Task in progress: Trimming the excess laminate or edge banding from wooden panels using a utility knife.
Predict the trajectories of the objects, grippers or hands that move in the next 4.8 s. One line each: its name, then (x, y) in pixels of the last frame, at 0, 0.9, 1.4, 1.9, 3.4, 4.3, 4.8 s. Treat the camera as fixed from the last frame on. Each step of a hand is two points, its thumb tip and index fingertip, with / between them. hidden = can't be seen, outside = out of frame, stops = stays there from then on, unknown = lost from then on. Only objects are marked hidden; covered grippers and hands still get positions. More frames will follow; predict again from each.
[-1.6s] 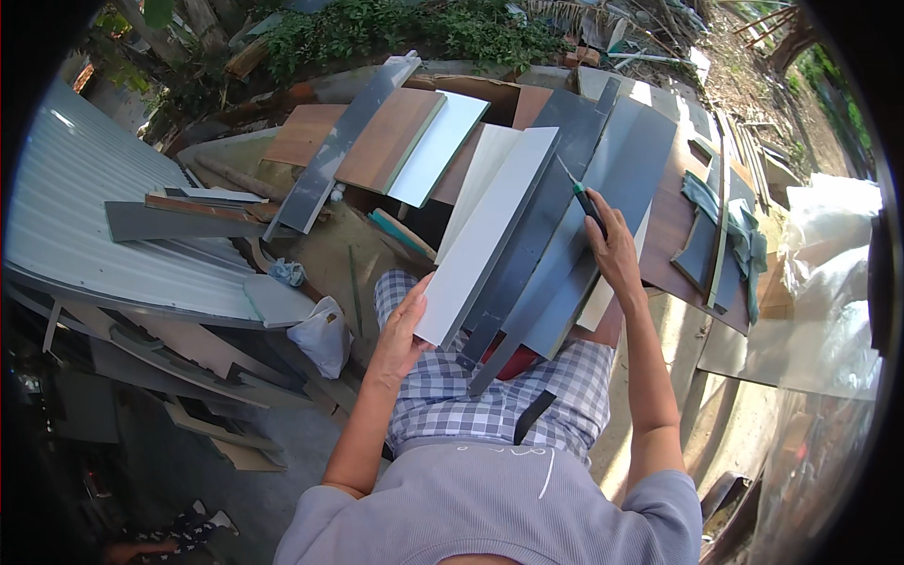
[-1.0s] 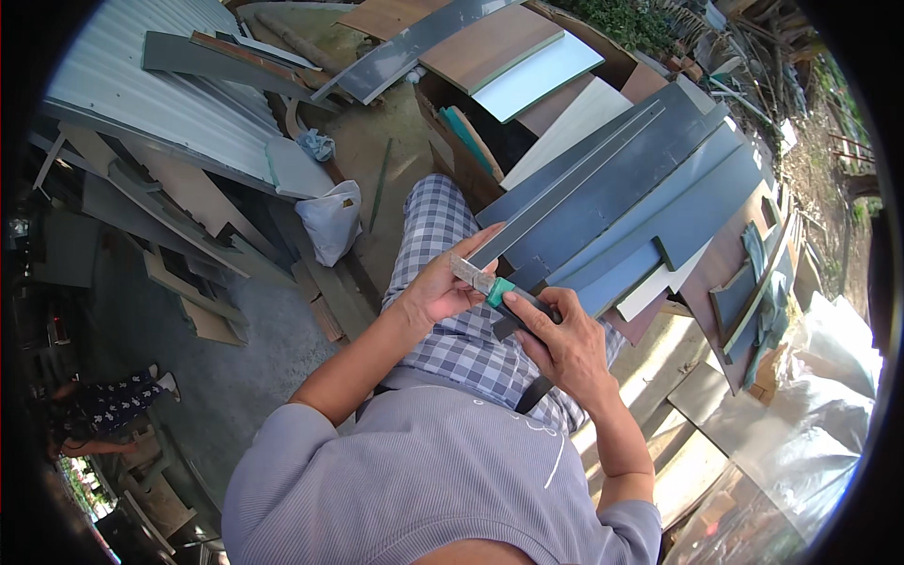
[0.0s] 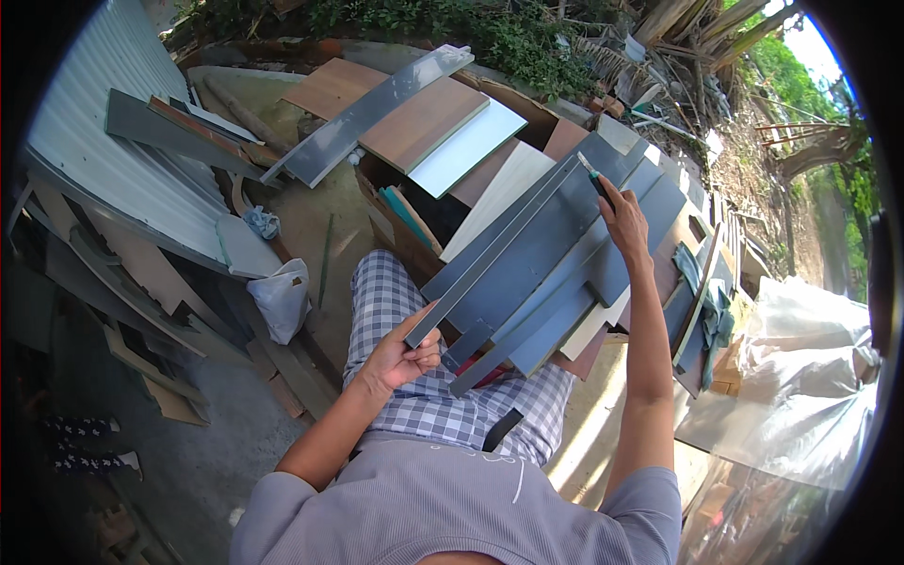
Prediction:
green and black utility knife: (597, 182) (635, 204) (633, 204) (635, 206) (630, 201) (514, 309) (548, 279)
long white laminate panel: (497, 243) (548, 246) (543, 253) (548, 266) stops
narrow brown wood-grain panel: (424, 124) (424, 124) (424, 124) (426, 122) (489, 168) (543, 245) (539, 248)
left hand: (421, 313)/(430, 323) (482, 286)/(482, 257) (492, 289)/(492, 261) (391, 152)/(391, 166) (439, 193)/(436, 184) (479, 297)/(472, 282) (475, 301)/(472, 288)
right hand: (603, 202)/(604, 179) (629, 217)/(647, 204) (627, 218)/(645, 204) (629, 218)/(647, 206) (624, 217)/(644, 205) (529, 353)/(528, 310) (563, 316)/(560, 276)

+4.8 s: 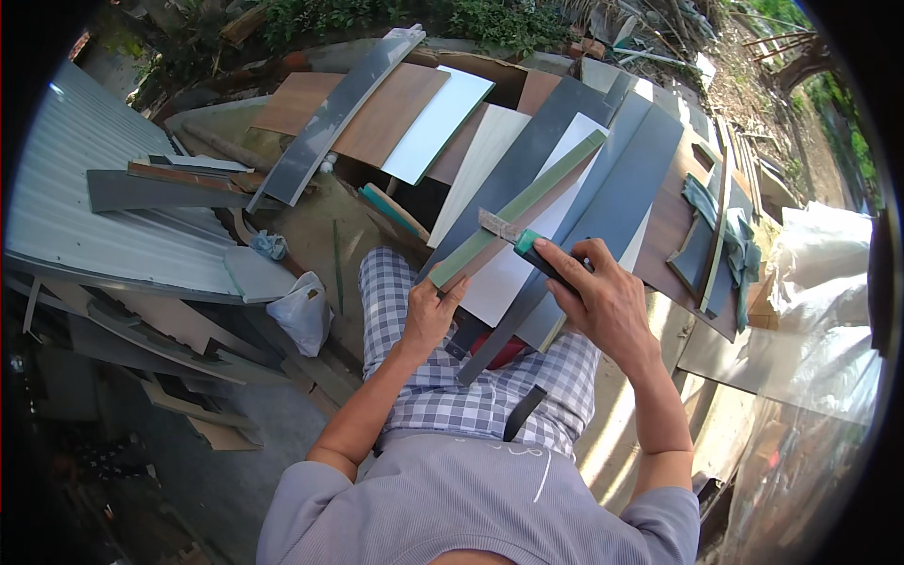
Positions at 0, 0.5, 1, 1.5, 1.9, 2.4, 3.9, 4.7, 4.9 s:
green and black utility knife: (533, 247) (603, 160) (600, 161) (619, 156) (604, 195) (608, 193) (569, 190) (643, 141) (611, 152)
narrow brown wood-grain panel: (520, 215) (507, 208) (509, 204) (509, 201) (505, 201) (495, 195) (536, 144) (519, 135) (555, 162)
left hand: (468, 283)/(464, 270) (465, 272)/(459, 265) (462, 271)/(454, 263) (460, 271)/(454, 262) (457, 268)/(452, 259) (452, 253)/(445, 243) (524, 199)/(507, 192) (530, 199)/(495, 154) (589, 252)/(519, 145)
right hand: (558, 285)/(544, 243) (616, 195)/(615, 160) (621, 189)/(616, 156) (636, 171)/(626, 157) (617, 192)/(607, 188) (620, 202)/(614, 191) (618, 226)/(573, 149) (629, 157)/(624, 130) (588, 180)/(588, 142)

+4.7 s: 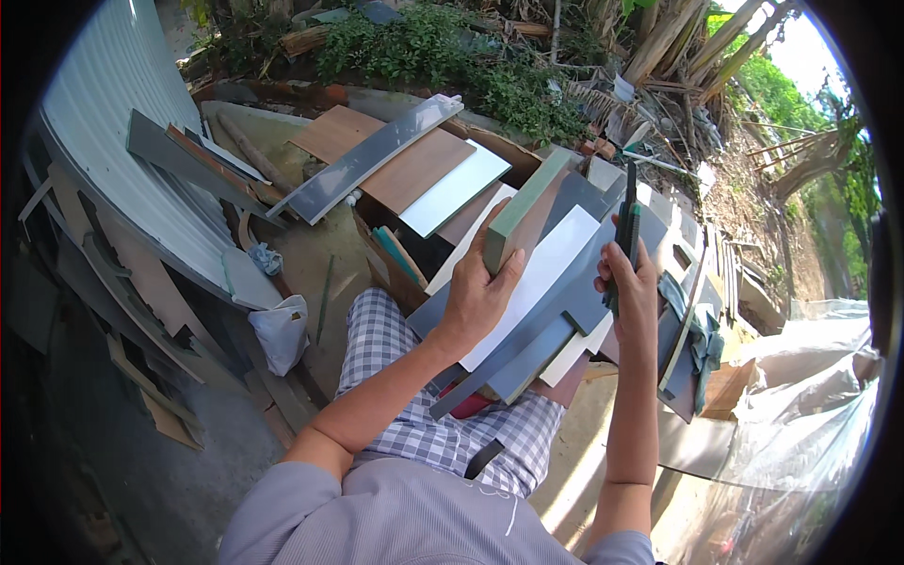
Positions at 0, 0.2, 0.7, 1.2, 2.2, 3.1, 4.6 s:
green and black utility knife: (626, 229) (598, 234) (587, 264) (488, 342) (598, 309) (632, 341) (577, 272)
narrow brown wood-grain panel: (530, 209) (557, 236) (520, 287) (541, 293) (523, 281) (581, 286) (589, 280)
left hand: (528, 259)/(508, 221) (569, 305)/(529, 216) (501, 267)/(561, 225) (470, 313)/(473, 276) (448, 299)/(436, 272) (559, 354)/(579, 326) (310, 191)/(320, 202)
right hand: (612, 240)/(613, 219) (576, 253)/(582, 224) (570, 271)/(571, 248) (483, 378)/(510, 320) (588, 321)/(603, 301) (627, 341)/(644, 331) (578, 290)/(593, 266)

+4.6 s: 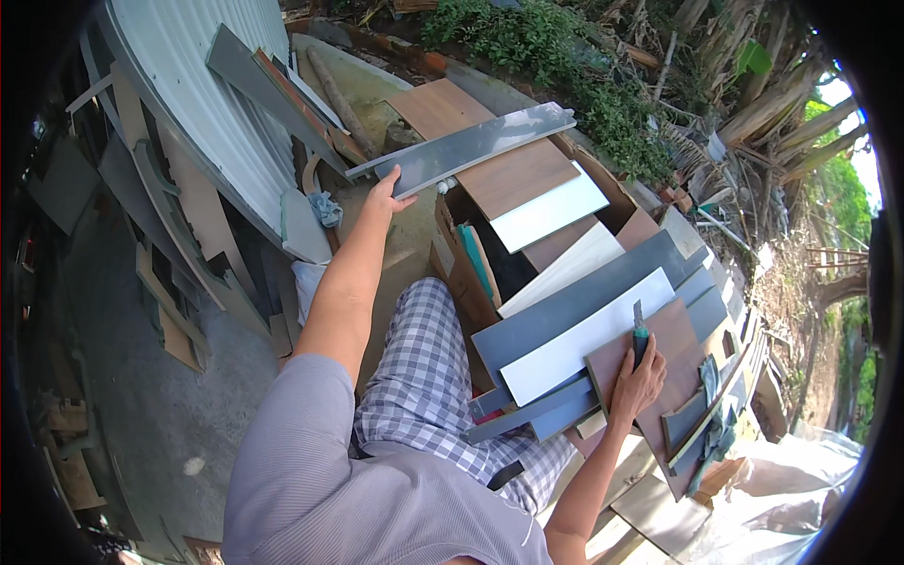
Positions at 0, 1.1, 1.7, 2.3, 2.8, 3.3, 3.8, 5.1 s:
green and black utility knife: (640, 336) (645, 336) (610, 337) (547, 349) (617, 324) (657, 301) (697, 276) (691, 274)
long glossy dark gray panel: (473, 144) (573, 211) (601, 297) (608, 302) (612, 301) (609, 296) (600, 289) (578, 273)
left hand: (399, 162)/(405, 175) (459, 193)/(453, 180) (501, 312)/(497, 284) (499, 326)/(503, 292) (492, 325)/(496, 292) (481, 324)/(479, 292) (466, 317)/(463, 291) (447, 294)/(447, 279)
right hand: (635, 353)/(656, 336) (637, 351)/(659, 338) (597, 368)/(623, 330) (545, 388)/(559, 343) (612, 353)/(626, 318) (655, 327)/(666, 299) (695, 292)/(702, 276) (694, 276)/(693, 280)

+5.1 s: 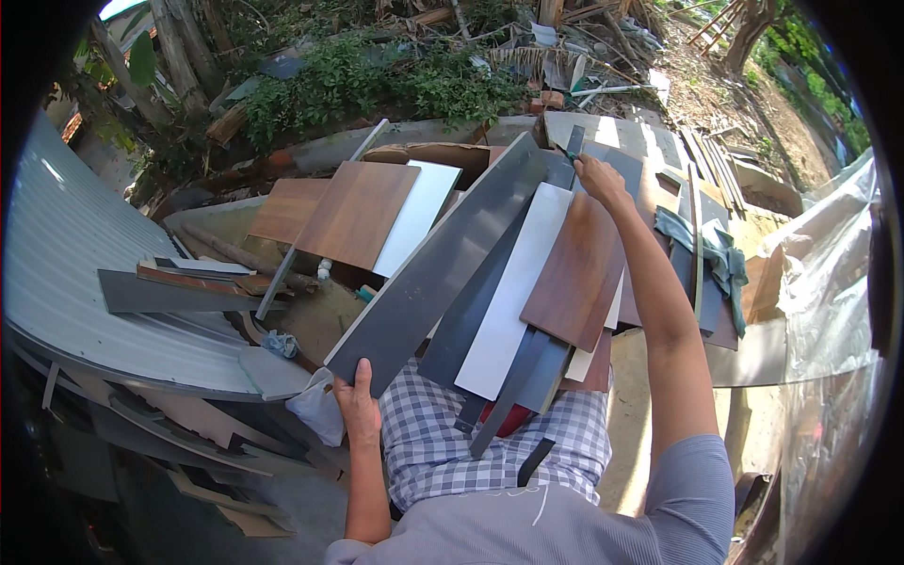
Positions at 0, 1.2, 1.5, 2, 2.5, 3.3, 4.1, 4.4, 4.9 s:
green and black utility knife: (575, 161) (536, 267) (536, 266) (534, 269) (534, 271) (408, 400) (468, 236) (495, 167) (561, 150)
long glossy dark gray panel: (441, 264) (453, 288) (447, 290) (449, 284) (450, 277) (429, 274) (424, 271) stops
left hand: (361, 361)/(358, 348) (388, 372)/(395, 364) (386, 378)/(395, 370) (387, 402)/(368, 370) (392, 379)/(386, 354) (400, 372)/(383, 348) (390, 378)/(376, 357) (387, 380)/(374, 360) (389, 382)/(379, 366)
right hand: (577, 161)/(583, 164) (546, 281)/(542, 255) (546, 281)/(544, 257) (544, 285)/(543, 260) (545, 290)/(544, 262) (435, 414)/(406, 388) (485, 251)/(468, 226) (506, 179)/(498, 158) (561, 162)/(570, 147)

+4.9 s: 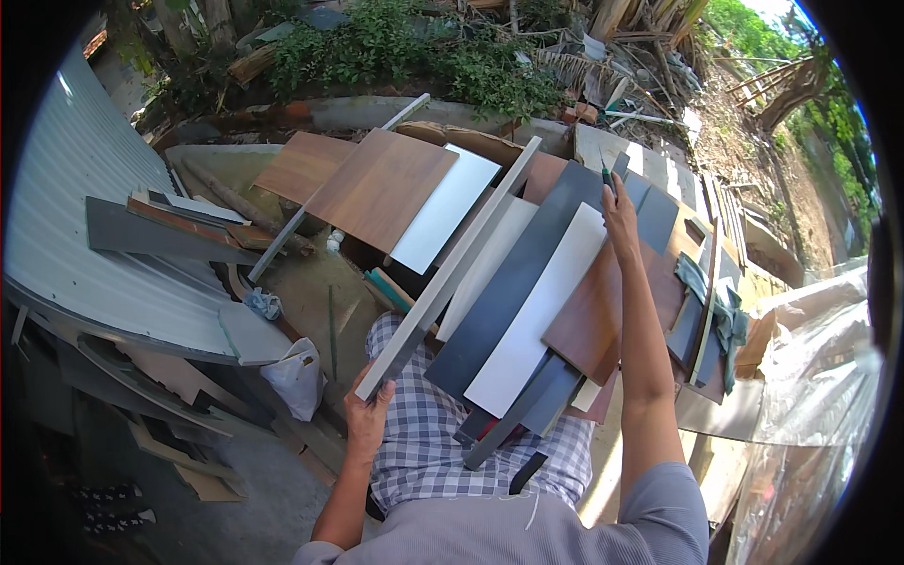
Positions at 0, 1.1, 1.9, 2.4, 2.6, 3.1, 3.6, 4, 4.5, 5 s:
green and black utility knife: (607, 175) (666, 313) (603, 282) (589, 277) (590, 277) (587, 277) (580, 279) (609, 275) (623, 309) (624, 355)
long glossy dark gray panel: (449, 268) (569, 311) (550, 318) (548, 309) stops
wide brown wood-grain panel: (381, 188) (381, 188) (381, 188) (381, 188) (381, 186) (382, 183) (375, 180) (437, 212) (540, 288) (559, 296)
left hand: (394, 383)/(383, 362) (483, 406)/(505, 391) (482, 408)/(494, 372) (359, 279)/(360, 272) (364, 231)/(366, 237) (373, 217)/(369, 227) (358, 196)/(363, 198) (368, 257)/(370, 239) (462, 352)/(457, 330) (469, 368)/(464, 345)
right hand: (606, 188)/(615, 174) (660, 325)/(671, 306) (602, 298)/(615, 269) (587, 296)/(601, 267) (585, 296)/(600, 266) (589, 298)/(603, 268) (579, 299)/(594, 270) (602, 295)/(623, 270) (639, 359)/(650, 291) (644, 395)/(649, 333)

